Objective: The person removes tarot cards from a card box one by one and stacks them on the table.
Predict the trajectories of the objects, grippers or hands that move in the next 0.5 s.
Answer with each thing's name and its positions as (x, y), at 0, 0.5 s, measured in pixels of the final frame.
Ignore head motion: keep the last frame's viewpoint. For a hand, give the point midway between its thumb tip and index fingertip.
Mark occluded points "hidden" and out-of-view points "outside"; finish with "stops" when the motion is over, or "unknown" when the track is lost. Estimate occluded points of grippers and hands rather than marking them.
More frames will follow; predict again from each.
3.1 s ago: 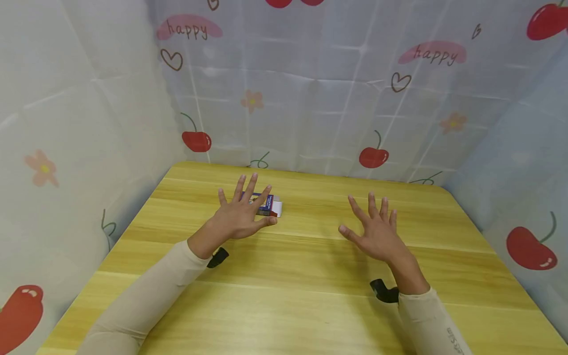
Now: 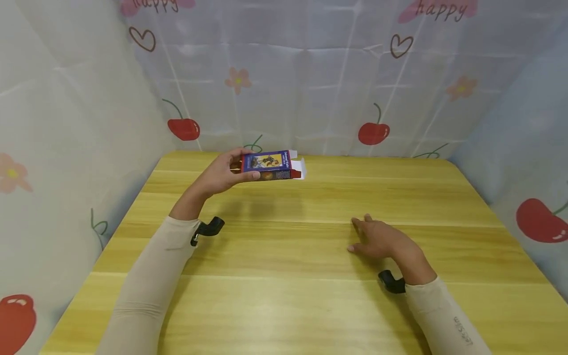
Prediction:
right hand: (352, 233) (321, 171)

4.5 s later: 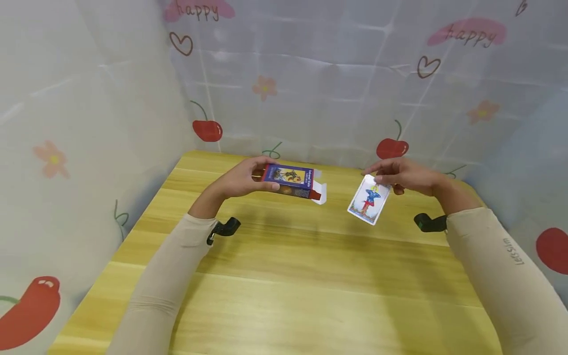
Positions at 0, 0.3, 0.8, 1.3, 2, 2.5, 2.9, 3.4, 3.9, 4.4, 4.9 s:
tarot card with blue and red figure: (369, 200) (369, 207) (361, 216) (355, 218) (355, 220) (355, 229) stops
right hand: (370, 178) (366, 187) (357, 200) (352, 202) (351, 203) (349, 175) (337, 166) (319, 180) (318, 179) (320, 179) (324, 176)

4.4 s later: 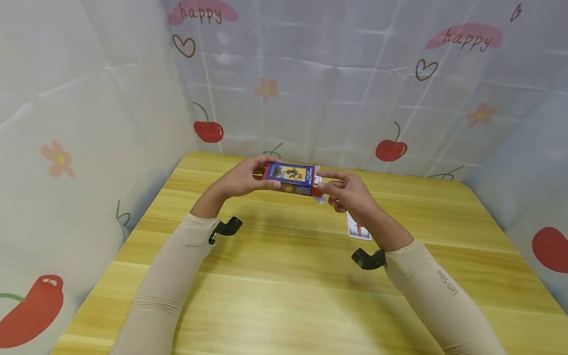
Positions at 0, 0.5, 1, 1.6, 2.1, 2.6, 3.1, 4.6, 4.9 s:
tarot card with gray armored rider: (318, 179) (318, 179) (328, 178) (352, 186) (351, 206) (351, 213) (354, 219) (352, 225) (353, 225)
right hand: (321, 179) (324, 176) (342, 169) (365, 166) (354, 187) (350, 195) (354, 202) (346, 204) (345, 198)

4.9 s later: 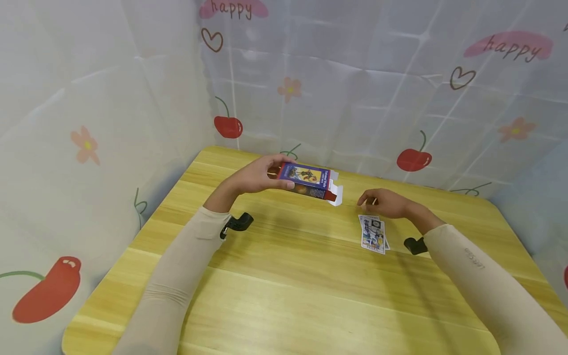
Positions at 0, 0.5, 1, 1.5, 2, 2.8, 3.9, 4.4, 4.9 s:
white tarot card with red-robed figure: hidden hidden hidden (335, 183) (339, 188) (351, 187) (371, 215) (374, 225) (371, 227)
right hand: (363, 206) (351, 178) (336, 184) (337, 183) (345, 182) (367, 180) (374, 195) (372, 205) (367, 208)

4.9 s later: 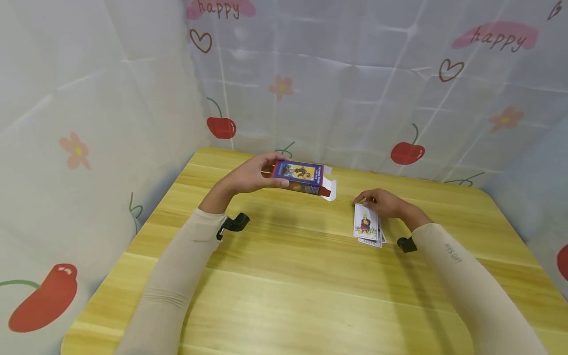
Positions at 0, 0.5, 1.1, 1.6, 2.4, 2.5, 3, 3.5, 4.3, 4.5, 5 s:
right hand: (362, 204) (361, 204) (360, 204) (360, 203) (347, 164) (342, 161) (329, 167) (329, 175) (330, 174) stops

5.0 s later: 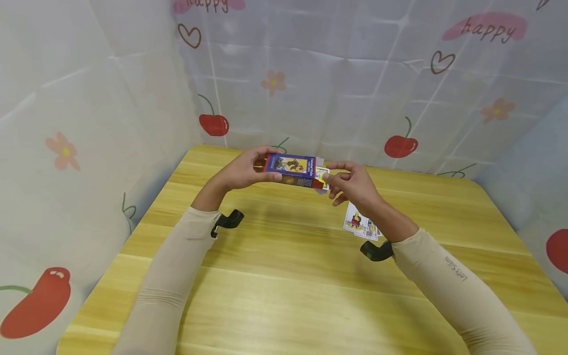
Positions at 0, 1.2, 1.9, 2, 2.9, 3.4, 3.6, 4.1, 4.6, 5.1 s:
yellow tarot card with red-robed figure: (323, 175) (353, 179) (365, 207) (364, 209) (360, 219) stops
right hand: (328, 171) (366, 165) (363, 187) (361, 189) (354, 202) (354, 201) (353, 199) (338, 159) (323, 171) (320, 172)

